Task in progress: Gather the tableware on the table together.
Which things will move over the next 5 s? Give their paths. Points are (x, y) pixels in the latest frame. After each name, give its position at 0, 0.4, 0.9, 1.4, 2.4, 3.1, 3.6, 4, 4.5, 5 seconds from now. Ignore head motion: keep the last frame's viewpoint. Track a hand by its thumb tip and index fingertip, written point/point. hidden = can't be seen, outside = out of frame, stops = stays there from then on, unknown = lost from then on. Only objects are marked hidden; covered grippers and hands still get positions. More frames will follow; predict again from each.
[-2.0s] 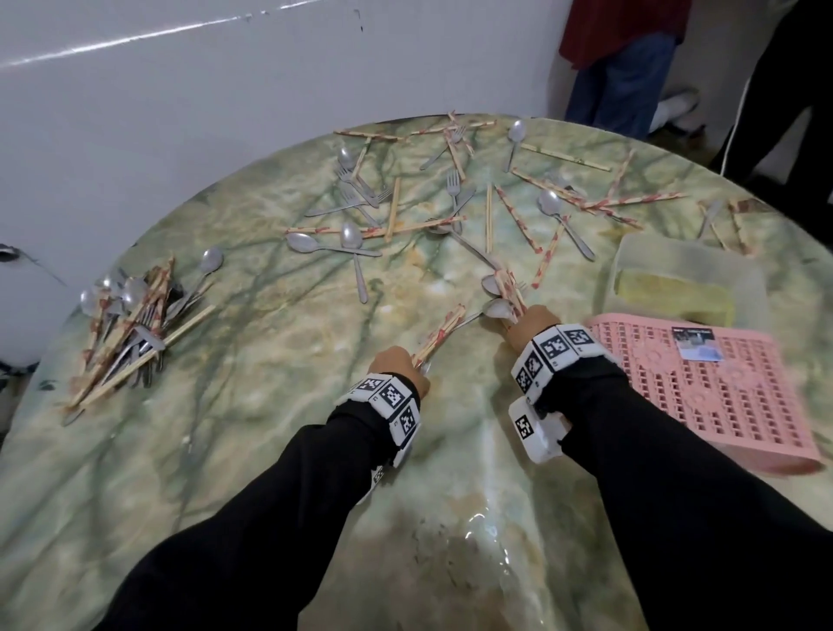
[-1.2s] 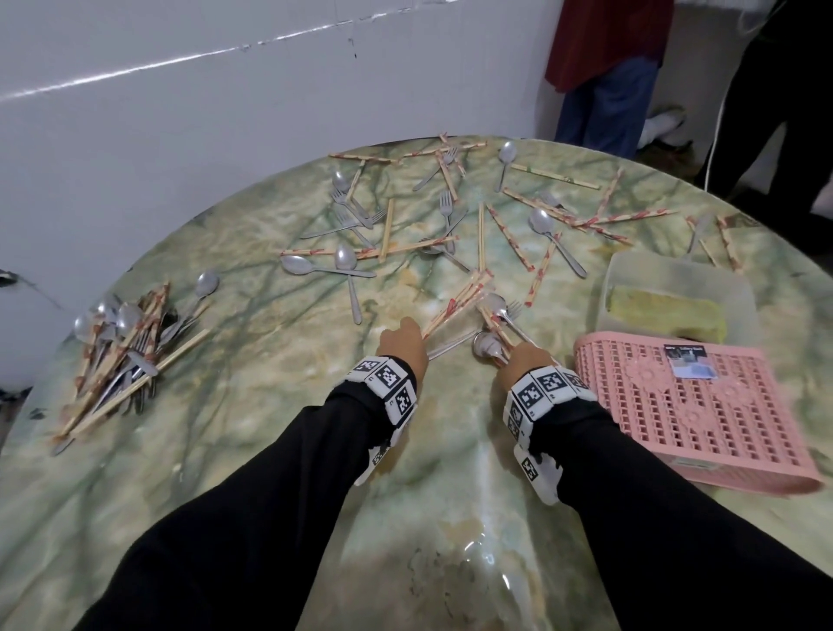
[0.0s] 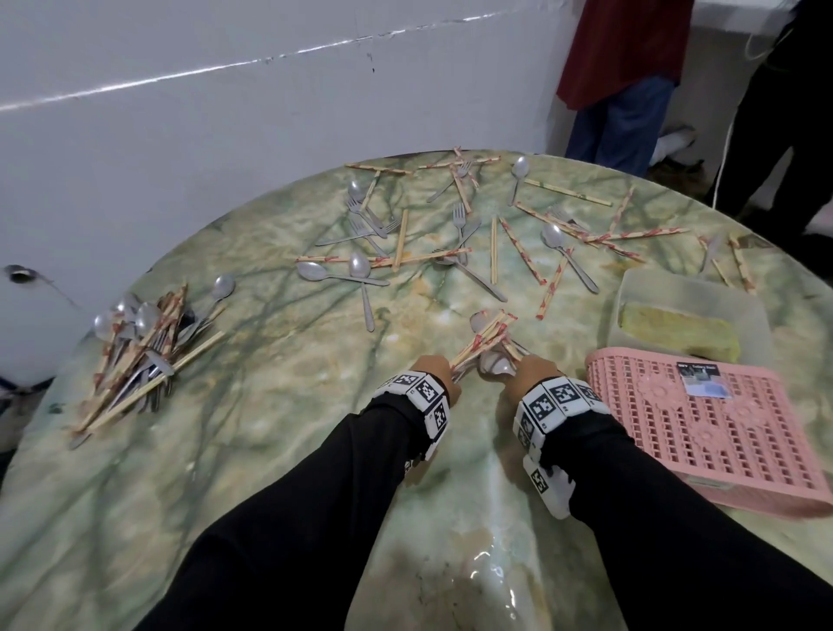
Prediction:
bunch of red-patterned chopsticks: (479, 343) (450, 336) (315, 301) (131, 338) (62, 322) (102, 316) (162, 306) hidden hidden hidden
bunch of chopsticks with a spoon: (508, 355) (513, 339) (469, 329) (279, 384) (195, 327) (150, 353) hidden hidden hidden hidden
pile of chopsticks, spoons and forks: (137, 358) (137, 358) (137, 358) (137, 358) (137, 358) (137, 358) (137, 358) (155, 358) (167, 365) (158, 355)
metal fork: (469, 356) (427, 368) (251, 374) (37, 382) outside hidden hidden hidden hidden hidden
left hand: (453, 389)/(440, 385) (436, 364)/(415, 381) (307, 360)/(314, 359) (137, 402)/(147, 392) (58, 366)/(76, 358) (96, 349)/(120, 345) (143, 361)/(146, 317) (109, 349)/(90, 357) (154, 364)/(129, 345) (121, 456)/(159, 351)
right hand: (518, 381)/(524, 382) (514, 369)/(514, 376) (462, 364)/(463, 368) (287, 402)/(275, 406) (188, 332)/(217, 334) (91, 329)/(149, 328) (152, 320)/(171, 330) (189, 314)/(202, 327) (180, 356)/(183, 373) (220, 290)/(237, 281)

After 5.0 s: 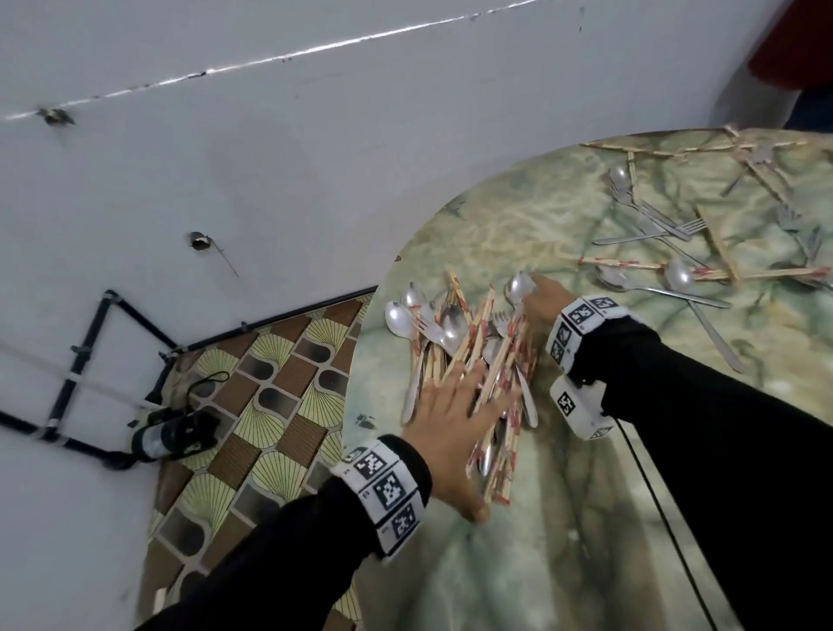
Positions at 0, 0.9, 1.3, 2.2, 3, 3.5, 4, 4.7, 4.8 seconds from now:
large metal spoon: outside outside outside outside outside outside (815, 362) (771, 276) (751, 259)
small metal spoon: (699, 310) (699, 310) (699, 310) (699, 310) (699, 310) (698, 303) (675, 331) (663, 289) (653, 271)
small metal spoon: (653, 289) (653, 289) (653, 289) (653, 289) (653, 289) (653, 289) (641, 295) (638, 280) (638, 271)
left hand: (488, 508)/(518, 380) (494, 515)/(536, 444) (514, 487)/(540, 434) outside outside/(806, 414) (752, 362)/(725, 350) (727, 366)/(693, 337) (703, 298)/(674, 275) (701, 281)/(664, 269)
right hand: (526, 297)/(527, 284) (509, 304)/(521, 287) (532, 332)/(529, 315) outside outside outside outside outside outside

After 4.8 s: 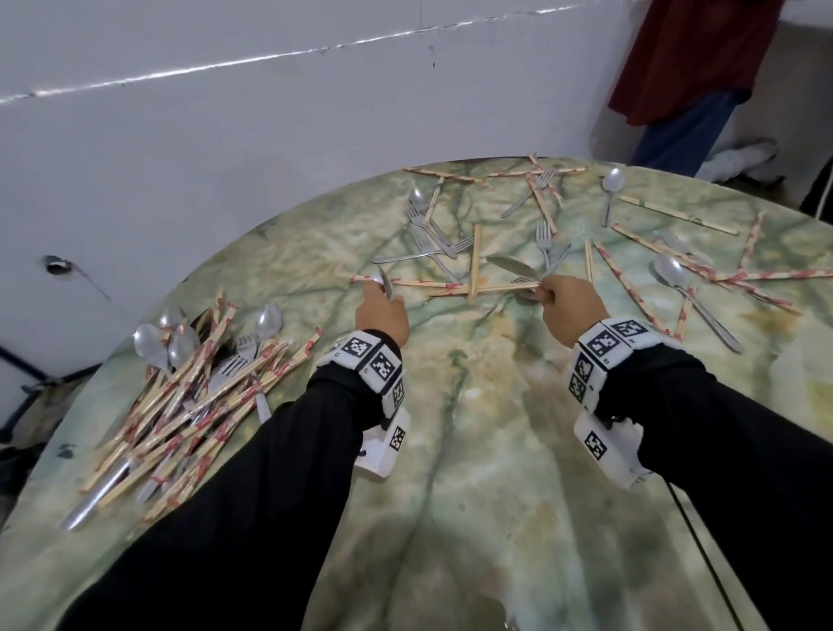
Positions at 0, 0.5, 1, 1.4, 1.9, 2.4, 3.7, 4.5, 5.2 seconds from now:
large metal spoon: (528, 273) (495, 305) (547, 291) (540, 284) (482, 310) (488, 317) (438, 458) (263, 477) (261, 420)
small metal spoon: (385, 286) (384, 280) (382, 275) (421, 268) (426, 266) hidden (211, 472) (177, 403) (234, 376)
small metal spoon: (385, 286) (379, 295) (396, 266) (441, 255) (445, 267) (442, 278) (247, 433) (197, 396) (254, 374)
red-patterned chopstick: (484, 289) (469, 298) (519, 255) (526, 255) (508, 285) (464, 305) (426, 560) (232, 510) (235, 445)
red-patterned chopstick: (410, 282) (410, 282) (410, 282) (410, 282) (442, 291) (444, 286) (232, 482) (186, 412) (239, 381)
plain wooden chopstick: (475, 260) (475, 260) (475, 260) (475, 260) (475, 260) hidden (437, 555) (186, 509) (167, 424)
left hand: (397, 295)/(379, 284) (380, 292)/(375, 325) (384, 289)/(378, 291) (432, 288)/(422, 304) (415, 291)/(417, 288) (417, 293)/(412, 299) (197, 545)/(216, 559) (147, 442)/(135, 468) (192, 418)/(228, 390)
right hand: (545, 291)/(539, 299) (514, 289)/(501, 278) (553, 266)/(552, 261) (546, 278)/(544, 275) (491, 285)/(484, 286) (496, 304)/(493, 305) (419, 446)/(406, 483) (255, 469)/(233, 474) (233, 407)/(234, 398)

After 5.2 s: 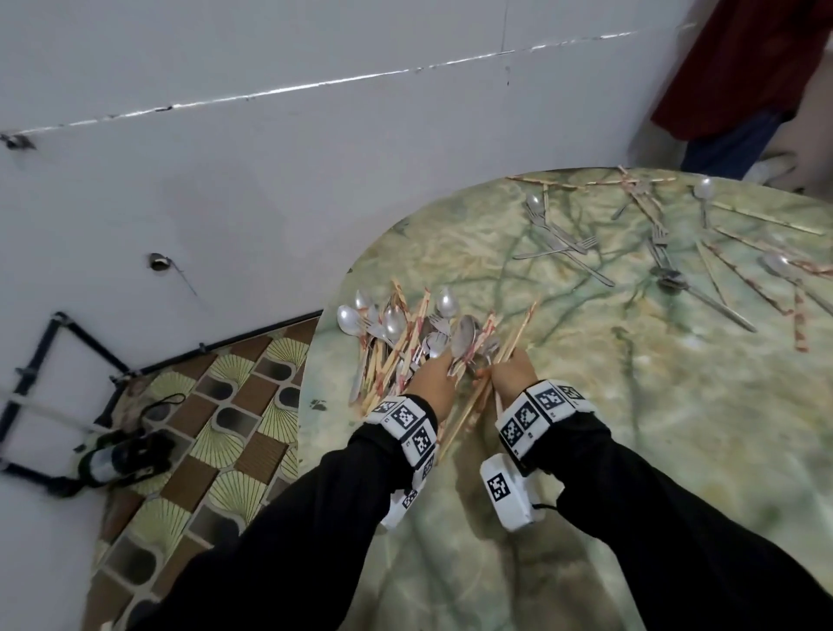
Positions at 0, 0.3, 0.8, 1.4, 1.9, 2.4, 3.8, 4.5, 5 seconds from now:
pile of chopsticks, spoons and forks: (404, 351) (417, 361) (419, 373) (412, 375) (413, 363) (422, 371) stops
large metal spoon: (495, 377) (462, 356) (441, 375) (443, 383) (453, 357) (452, 365) hidden hidden hidden
plain wooden chopstick: (501, 364) (463, 403) (430, 412) (440, 394) (440, 394) (440, 394) hidden hidden hidden
left hand: (448, 374)/(463, 354) (444, 345)/(437, 333) (409, 357)/(364, 342) (396, 364)/(351, 334) (447, 455)/(481, 419) (412, 364)/(419, 334) (597, 460)/(578, 409) (718, 560)/(683, 493) outside/(798, 521)
right hand: (471, 367)/(468, 361) (464, 333)/(480, 353) (455, 377)/(461, 378) (457, 301)/(469, 281) (443, 301)/(441, 298) (510, 288)/(514, 275) (660, 473)/(651, 424) (813, 587)/(779, 516) outside

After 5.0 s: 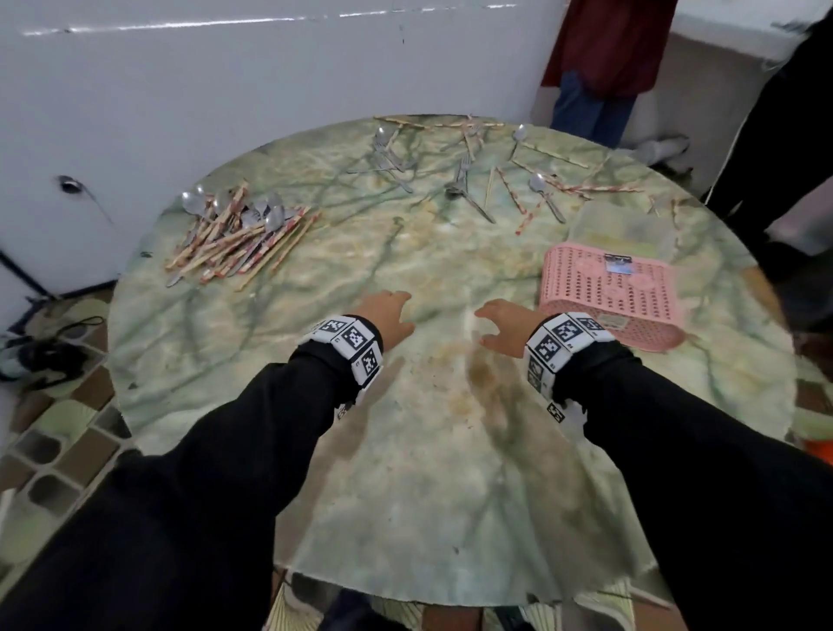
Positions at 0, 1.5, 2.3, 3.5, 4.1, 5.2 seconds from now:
metal fork: hidden hidden (762, 204) (671, 203) (656, 179) (642, 183)
pair of red-patterned chopsticks: hidden (669, 222) (669, 222) (668, 225) (621, 206) (602, 204)
red-patterned chopstick: (605, 190) (605, 190) (605, 190) (605, 190) (594, 187) (581, 184)
red-patterned chopstick: hidden (595, 171) (595, 171) (595, 171) (595, 171) (584, 187)
left hand: (412, 322)/(405, 290) (632, 299)/(613, 273) (763, 267)/(734, 249) (656, 220)/(646, 227) (642, 213)/(634, 227) (627, 212)/(622, 225)
right hand: (477, 335)/(475, 307) (679, 301)/(654, 283) (782, 281)/(752, 266) (678, 217)/(678, 219) (616, 188)/(600, 185) (599, 178)/(587, 179)

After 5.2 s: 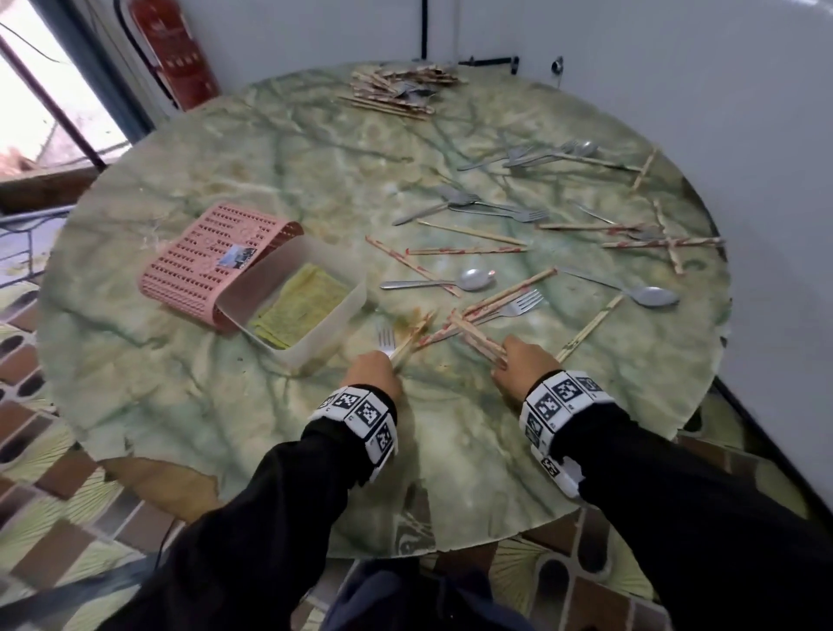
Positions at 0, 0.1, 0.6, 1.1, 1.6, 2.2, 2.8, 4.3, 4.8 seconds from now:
metal fork: (387, 345) (393, 342) (410, 319) hidden hidden hidden hidden hidden hidden
pair of red-patterned chopsticks: (411, 338) (415, 336) (425, 312) (508, 289) (520, 268) (529, 267) (493, 259) (518, 274) (542, 219)
red-patterned chopstick: (479, 337) (474, 334) (505, 310) (608, 280) (593, 285) (573, 262) (661, 243) (576, 280) (611, 243)
red-patterned chopstick: (476, 343) (472, 348) (506, 321) (599, 296) (586, 297) (562, 268) (658, 251) (569, 288) (609, 255)
green-patterned chopstick: (590, 328) (590, 328) (590, 328) (576, 344) (580, 338) (560, 316) (640, 284) (581, 296) (615, 271)
metal fork: (505, 311) (505, 311) (505, 311) (505, 311) (505, 311) (517, 314) (626, 290) hidden hidden
pair of red-patterned chopsticks: (492, 304) (492, 304) (492, 304) (492, 304) (526, 284) (522, 293) (494, 264) (517, 279) (538, 226)
metal spoon: (446, 282) (446, 282) (446, 282) (446, 282) (446, 282) (446, 282) (453, 282) (492, 276) (518, 244)
metal spoon: (629, 290) (629, 290) (629, 290) (629, 290) (629, 290) (629, 290) (629, 290) hidden (596, 273)
left hand: (392, 375)/(379, 372) (388, 367)/(382, 366) (393, 347)/(385, 348) (489, 312)/(481, 309) (491, 282)/(478, 291) (495, 290)/(488, 285) (458, 282)/(450, 278) (491, 282)/(478, 282) (508, 249)/(497, 247)
right hand: (493, 366)/(504, 358) (498, 365)/(504, 363) (515, 340)/(522, 339) (590, 312)/(604, 315) (568, 316)/(576, 323) (543, 300)/(545, 297) (619, 266)/(627, 267) (576, 313)/(590, 319) (603, 285)/(602, 281)

